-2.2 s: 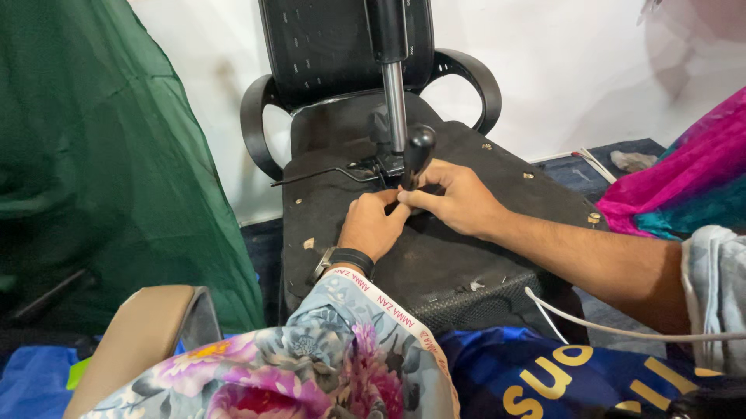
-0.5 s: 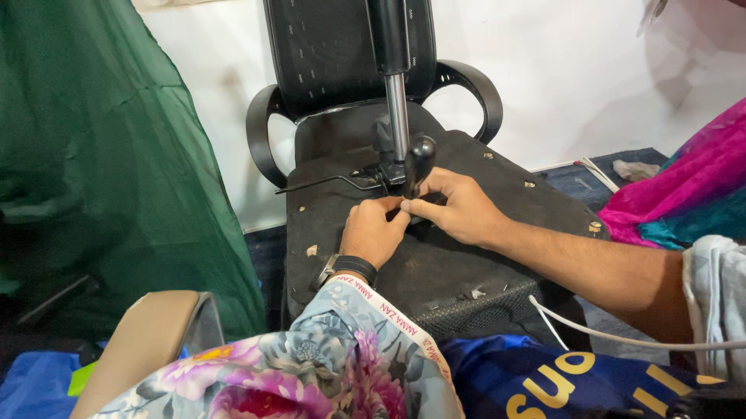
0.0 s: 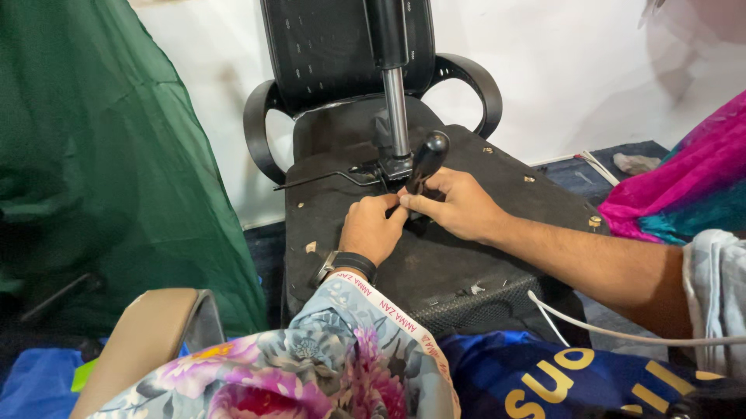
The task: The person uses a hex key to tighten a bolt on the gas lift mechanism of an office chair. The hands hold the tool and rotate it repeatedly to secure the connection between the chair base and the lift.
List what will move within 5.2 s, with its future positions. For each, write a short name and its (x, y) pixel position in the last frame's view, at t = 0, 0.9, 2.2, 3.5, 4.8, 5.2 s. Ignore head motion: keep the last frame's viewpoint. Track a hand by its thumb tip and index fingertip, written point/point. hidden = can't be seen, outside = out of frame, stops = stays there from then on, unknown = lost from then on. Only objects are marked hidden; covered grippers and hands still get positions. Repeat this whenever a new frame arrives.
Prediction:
black-handled hex driver: (424, 165) (424, 166) (409, 166) (421, 159) (419, 164) (428, 165)

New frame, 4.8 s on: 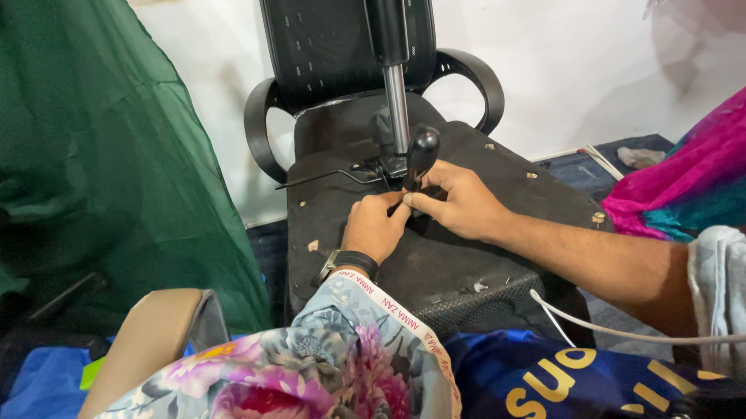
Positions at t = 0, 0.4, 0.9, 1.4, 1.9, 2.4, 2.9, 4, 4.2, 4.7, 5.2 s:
black-handled hex driver: (420, 161) (429, 162) (427, 166) (427, 164) (414, 168) (426, 157) (423, 163) (424, 171) (420, 170) (435, 190) (430, 182)
left hand: (410, 201)/(405, 191) (407, 202)/(407, 193) (408, 204)/(405, 196) (406, 204)/(406, 194) (405, 205)/(403, 197) (409, 199)/(407, 194) (408, 202)/(403, 192) (408, 206)/(408, 195) (412, 201)/(407, 200) (415, 209)/(414, 203) (410, 211)/(407, 207)
right hand: (412, 199)/(411, 194) (408, 198)/(411, 191) (407, 203)/(410, 198) (409, 200)/(407, 190) (406, 204)/(403, 193) (412, 196)/(406, 190) (407, 200)/(403, 191) (404, 203)/(414, 189) (411, 198)/(406, 176) (413, 209)/(405, 186) (408, 203)/(409, 193)

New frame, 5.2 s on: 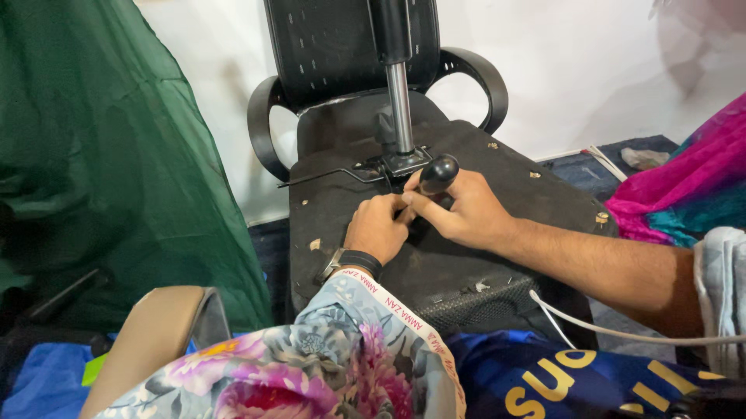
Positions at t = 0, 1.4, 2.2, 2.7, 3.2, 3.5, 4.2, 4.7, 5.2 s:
right hand: (411, 201)/(412, 191) (413, 196)/(417, 181) (419, 199)/(416, 173) (414, 201)/(412, 181) (413, 202)/(415, 184) (414, 202)/(413, 179) (412, 197)/(425, 183) (414, 205)/(415, 182) (409, 200)/(415, 186)

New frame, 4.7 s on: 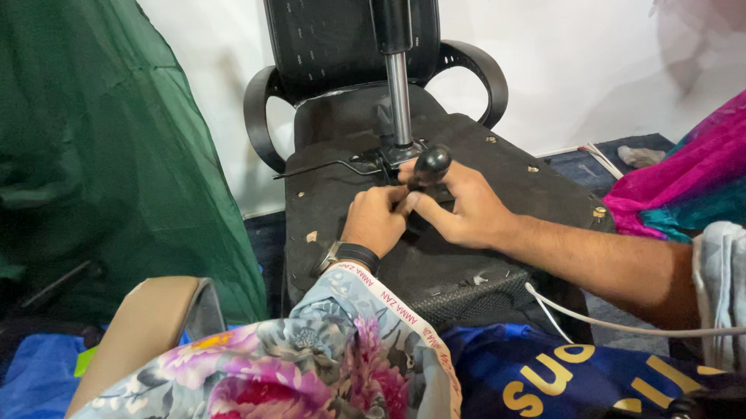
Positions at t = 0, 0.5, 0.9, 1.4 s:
black-handled hex driver: (428, 171) (421, 171) (424, 177) (446, 188)
right hand: (412, 199)/(413, 177) (407, 194)/(413, 181) (405, 197)/(421, 185) (406, 196)/(429, 189)

